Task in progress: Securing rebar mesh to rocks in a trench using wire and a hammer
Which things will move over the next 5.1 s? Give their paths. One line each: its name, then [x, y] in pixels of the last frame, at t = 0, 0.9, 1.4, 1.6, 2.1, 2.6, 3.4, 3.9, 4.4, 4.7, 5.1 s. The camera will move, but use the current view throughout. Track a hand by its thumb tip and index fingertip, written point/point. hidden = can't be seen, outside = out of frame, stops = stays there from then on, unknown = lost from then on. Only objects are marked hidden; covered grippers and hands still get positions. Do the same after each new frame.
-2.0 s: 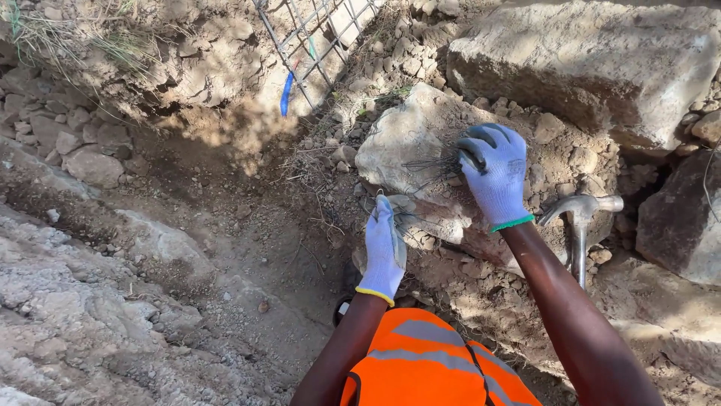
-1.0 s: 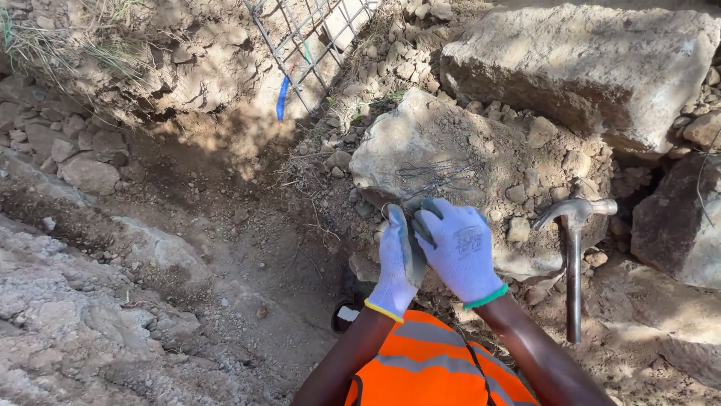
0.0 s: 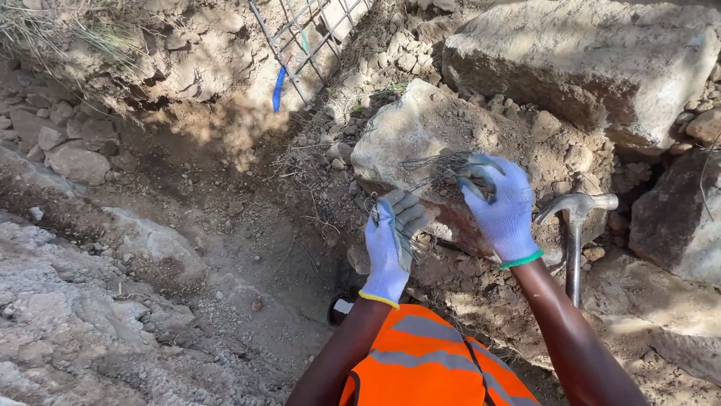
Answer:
bundle of short tie wires: [445, 168] [432, 164] [393, 224] [392, 231] [398, 223] [388, 231] [386, 224] [405, 221] [437, 227] [438, 234] [447, 242]
left hand: [382, 199]/[401, 192] [352, 204]/[386, 196] [370, 199]/[389, 203] [377, 224]/[367, 217] [403, 200]/[402, 190] [380, 201]/[394, 211] [369, 193]/[374, 196] [402, 193]/[405, 191] [393, 219]/[417, 210] [423, 214]/[401, 196] [453, 215]/[444, 211]
right hand: [460, 178]/[464, 175] [452, 166]/[451, 162] [429, 181]/[428, 180] [445, 166]/[448, 153] [430, 193]/[430, 191] [440, 166]/[444, 155] [437, 183]/[437, 171] [411, 212]/[416, 209] [420, 247]/[440, 199] [422, 246]/[435, 201] [440, 257]/[435, 267]

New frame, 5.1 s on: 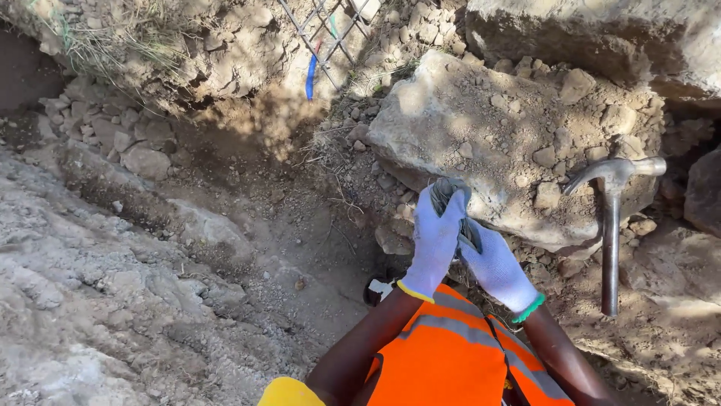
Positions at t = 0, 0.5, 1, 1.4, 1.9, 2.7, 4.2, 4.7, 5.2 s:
bundle of short tie wires: [460, 220] [463, 256] [471, 222] [449, 115] [442, 121] stops
left hand: [462, 191]/[455, 188] [476, 274]/[497, 237] [441, 209]/[452, 212] [465, 146]/[439, 106] [406, 150]/[386, 130] [449, 303]/[419, 286] [431, 288]/[412, 279] [433, 269]/[419, 268] [501, 294]/[477, 282]
right hand: [454, 235]/[451, 245] [463, 255]/[461, 254] [557, 238]/[527, 206] [576, 241]/[542, 215] [566, 253]/[539, 225] [533, 254]/[512, 237] [529, 251]/[511, 236] [594, 250]/[569, 238] outside

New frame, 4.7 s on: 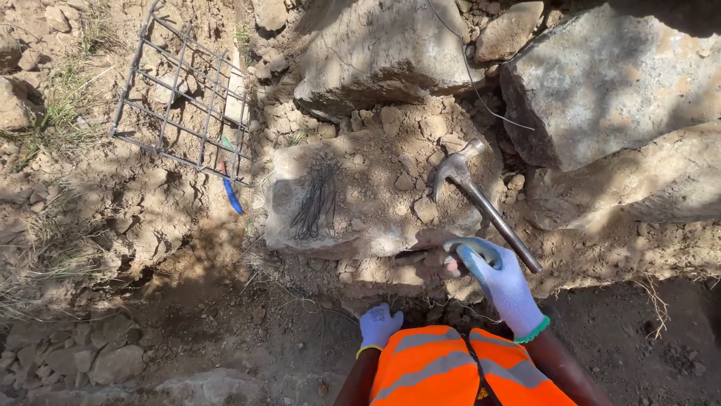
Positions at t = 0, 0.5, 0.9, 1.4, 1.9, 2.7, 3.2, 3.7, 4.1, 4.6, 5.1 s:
single length of thin wire: [493, 113] [493, 113] [472, 10] outside outside outside outside hidden hidden hidden hidden
left hand: [400, 311]/[390, 316] [440, 313]/[420, 313] [468, 328]/[460, 337] [453, 116]/[442, 70] outside outside outside outside outside outside outside
right hand: [460, 248]/[444, 245] [482, 85]/[486, 38] [496, 47]/[472, 46] outside unknown

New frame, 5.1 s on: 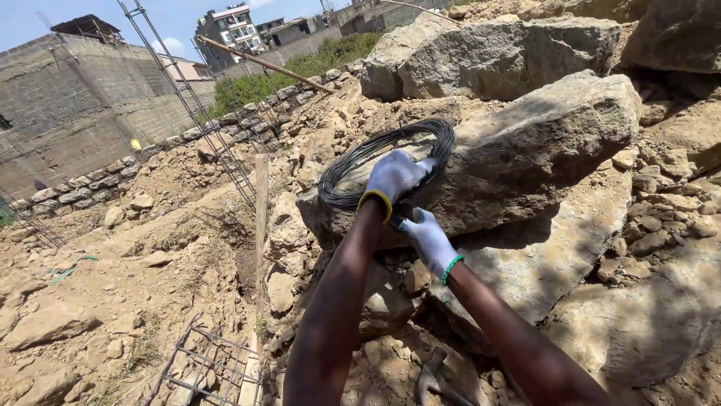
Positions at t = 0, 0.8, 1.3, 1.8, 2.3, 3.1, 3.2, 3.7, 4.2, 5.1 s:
coil of black wire: [386, 164] [357, 190] stops
single length of thin wire: hidden [533, 248] [543, 355] [535, 336] [536, 322] [559, 289] [566, 294] [540, 293] [548, 296] [521, 315]
left hand: [442, 160]/[414, 163] [511, 286]/[487, 249] [514, 355]/[514, 388] [496, 335]/[490, 356] [521, 331]/[519, 335] [529, 303]/[529, 302] [530, 319]/[530, 319] [552, 366]/[515, 303] [520, 337]/[524, 315] [491, 322]/[494, 324]
right hand: [395, 218]/[395, 216] [443, 347]/[437, 339] [579, 392]/[562, 374] [583, 352]/[571, 331] [553, 328]/[546, 319] [574, 318]/[562, 314] [588, 307]/[574, 303] [574, 284]/[561, 275] [576, 276]/[564, 280] [552, 323]/[559, 324]

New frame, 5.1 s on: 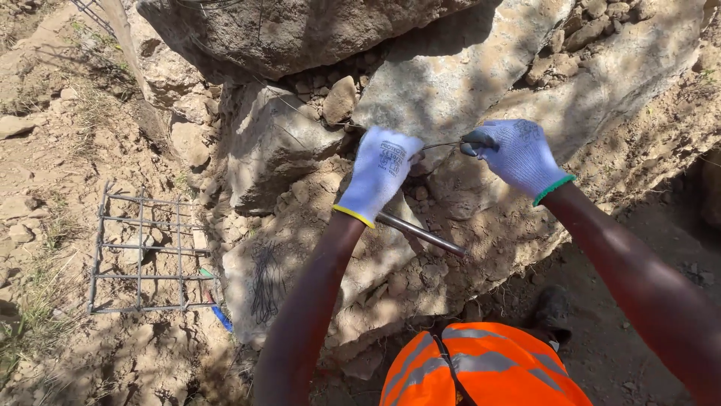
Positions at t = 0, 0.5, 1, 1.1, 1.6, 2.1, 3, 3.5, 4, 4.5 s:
metal claw hammer: [394, 223] [394, 223] [382, 213] [389, 215] [437, 158] [441, 132] [449, 132] [444, 181] [360, 225] [377, 226]
single length of thin wire: [442, 144] [434, 116] [439, 124] [441, 123] [428, 124] [435, 119] [435, 120] [453, 114] [449, 108] [410, 132]
left hand: [411, 157]/[414, 158] [405, 128]/[399, 127] [391, 139]/[392, 138] [391, 139]/[393, 137] [401, 122]/[400, 122] [401, 110]/[402, 109] [402, 111]/[402, 108] [403, 113]/[399, 100] [391, 127]/[389, 124] [393, 140]/[387, 140]
right hand: [472, 148]/[478, 149] [468, 113]/[465, 111] [406, 240]/[401, 215] [416, 242]/[413, 218] [450, 174]/[442, 193] [453, 150]/[436, 164] [451, 142]/[435, 159] [436, 196]/[438, 210] [373, 237]/[374, 224] [419, 144]/[414, 125]

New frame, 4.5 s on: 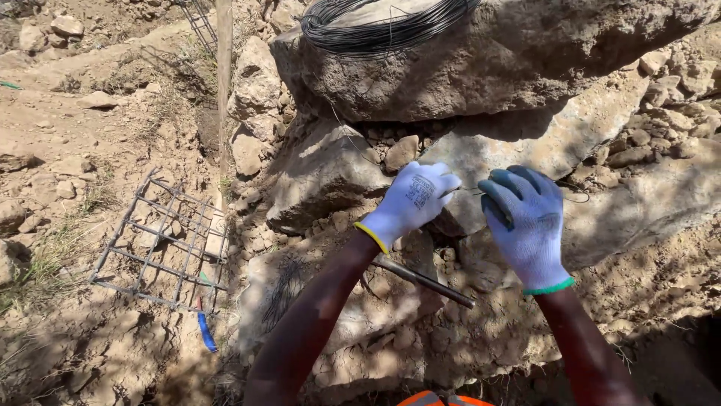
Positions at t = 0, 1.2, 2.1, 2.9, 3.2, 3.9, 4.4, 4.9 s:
single length of thin wire: [473, 191] [538, 205] [514, 197] [451, 193] [449, 253] [388, 307] [278, 289] hidden
left hand: [454, 194]/[447, 193] [446, 214]/[445, 217] [455, 192]/[438, 208] [440, 198]/[432, 185] [455, 256]/[441, 233] [396, 307]/[404, 296] [277, 298]/[268, 303] [302, 267]/[288, 261]
right hand: [480, 202]/[481, 185] [456, 213]/[471, 219] [452, 208]/[464, 215] [473, 181]/[462, 183] [503, 200]/[491, 199] [440, 237]/[424, 238] [406, 249]/[397, 249] [396, 188]/[394, 165]

